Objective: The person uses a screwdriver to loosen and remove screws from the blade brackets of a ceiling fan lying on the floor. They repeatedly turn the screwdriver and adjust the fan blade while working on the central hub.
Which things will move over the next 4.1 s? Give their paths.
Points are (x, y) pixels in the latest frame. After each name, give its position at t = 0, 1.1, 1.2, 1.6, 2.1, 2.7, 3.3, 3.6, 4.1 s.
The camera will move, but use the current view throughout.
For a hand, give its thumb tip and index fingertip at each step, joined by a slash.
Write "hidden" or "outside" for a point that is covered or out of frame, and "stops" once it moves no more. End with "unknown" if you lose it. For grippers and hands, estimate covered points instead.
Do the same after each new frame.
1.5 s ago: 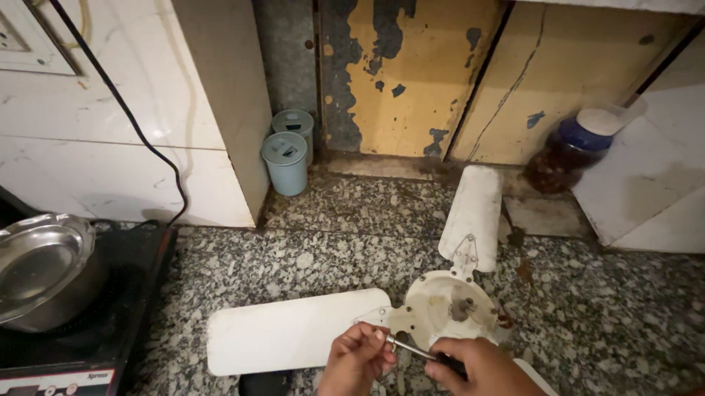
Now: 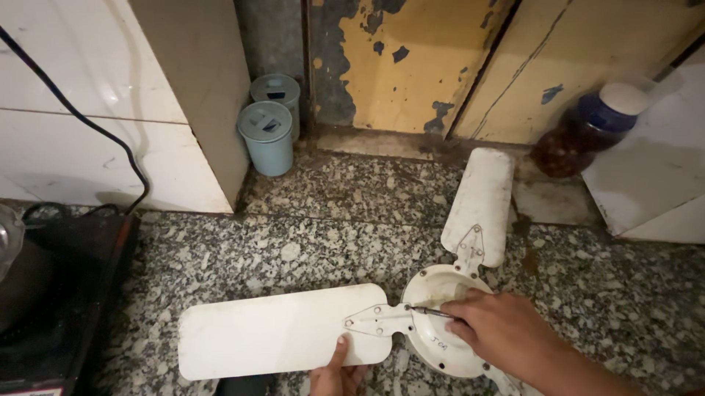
black-handled screwdriver: (445, 316) (436, 307) (434, 307) (428, 305) (426, 303) (424, 306) (436, 308) stops
right hand: (451, 328)/(443, 310) (448, 321)/(443, 310) (447, 320)/(447, 312) (442, 301)/(432, 304) (444, 315)/(445, 312) (445, 314)/(429, 307) (444, 315)/(435, 313) (443, 316)/(432, 307) (443, 312)/(433, 307)

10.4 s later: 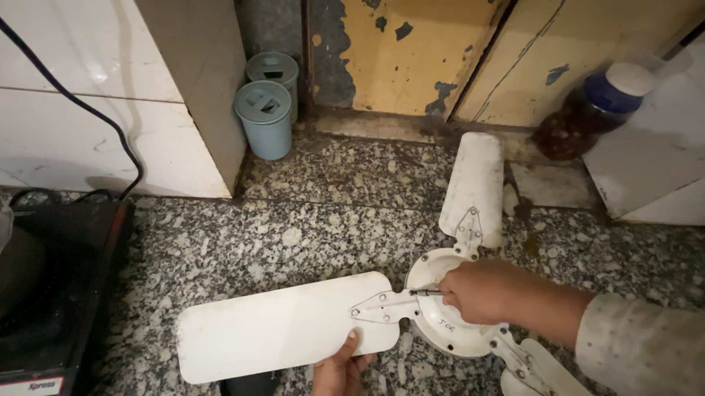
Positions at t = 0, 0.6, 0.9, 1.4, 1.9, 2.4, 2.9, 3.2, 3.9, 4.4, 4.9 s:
right hand: (449, 303)/(455, 303) (459, 309)/(453, 298) (473, 297)/(441, 286) (445, 305)/(455, 318) (447, 305)/(455, 309) (462, 318)/(463, 314) (456, 309)/(450, 296) (458, 314)/(458, 306) (450, 299)/(448, 299) (453, 286)/(447, 297) (449, 299)/(456, 298)

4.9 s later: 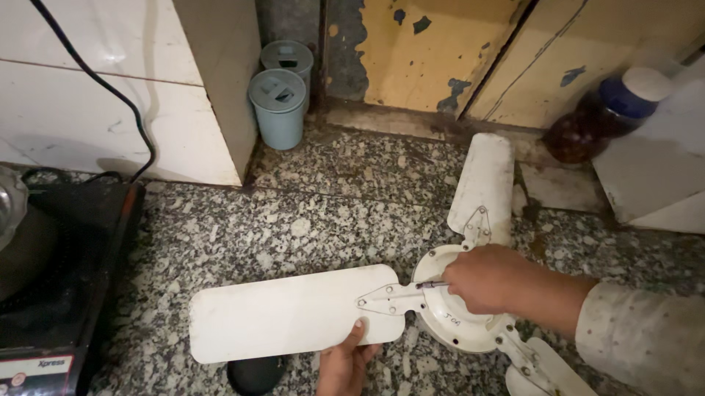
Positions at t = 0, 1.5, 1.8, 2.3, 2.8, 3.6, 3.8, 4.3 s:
right hand: (458, 293)/(465, 293) (470, 304)/(464, 298) (461, 293)/(472, 304) (455, 291)/(460, 305) (458, 287)/(467, 302) (457, 291)/(466, 301) (446, 297)/(450, 294) (458, 289)/(457, 295)

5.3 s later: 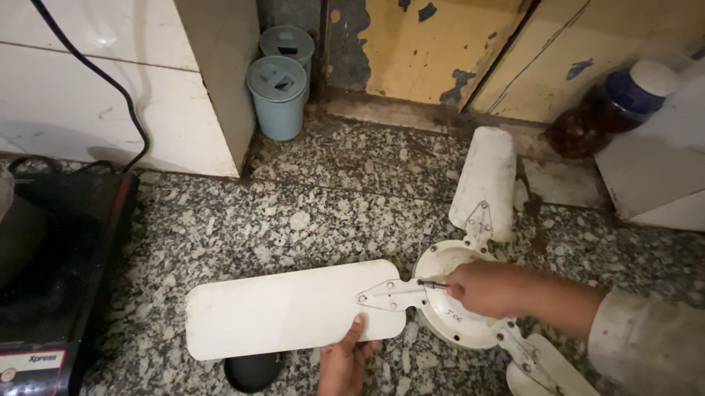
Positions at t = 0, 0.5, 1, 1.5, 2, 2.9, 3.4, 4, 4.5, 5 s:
right hand: (457, 294)/(466, 302) (469, 298)/(449, 286) (459, 293)/(442, 284) (466, 304)/(449, 293) (463, 295)/(450, 285) stops

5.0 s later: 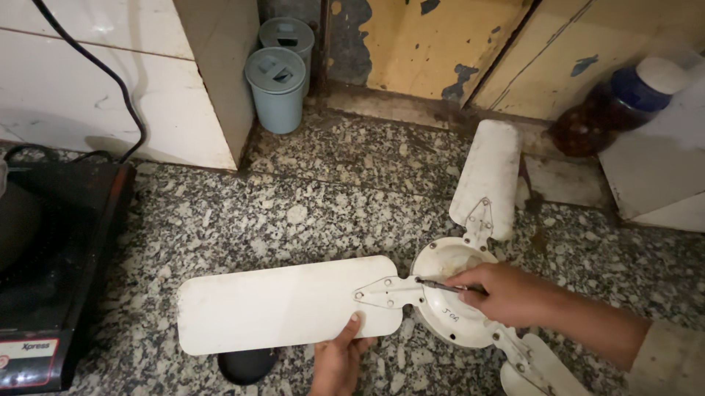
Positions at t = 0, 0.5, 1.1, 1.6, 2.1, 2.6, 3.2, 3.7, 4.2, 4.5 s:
right hand: (460, 297)/(446, 287) (459, 294)/(449, 282) (459, 290)/(448, 280) (463, 298)/(451, 276) (467, 296)/(454, 282) (461, 297)/(449, 280) (462, 290)/(461, 284) (456, 290)/(467, 291) (463, 293)/(461, 283) (481, 291)/(458, 277)

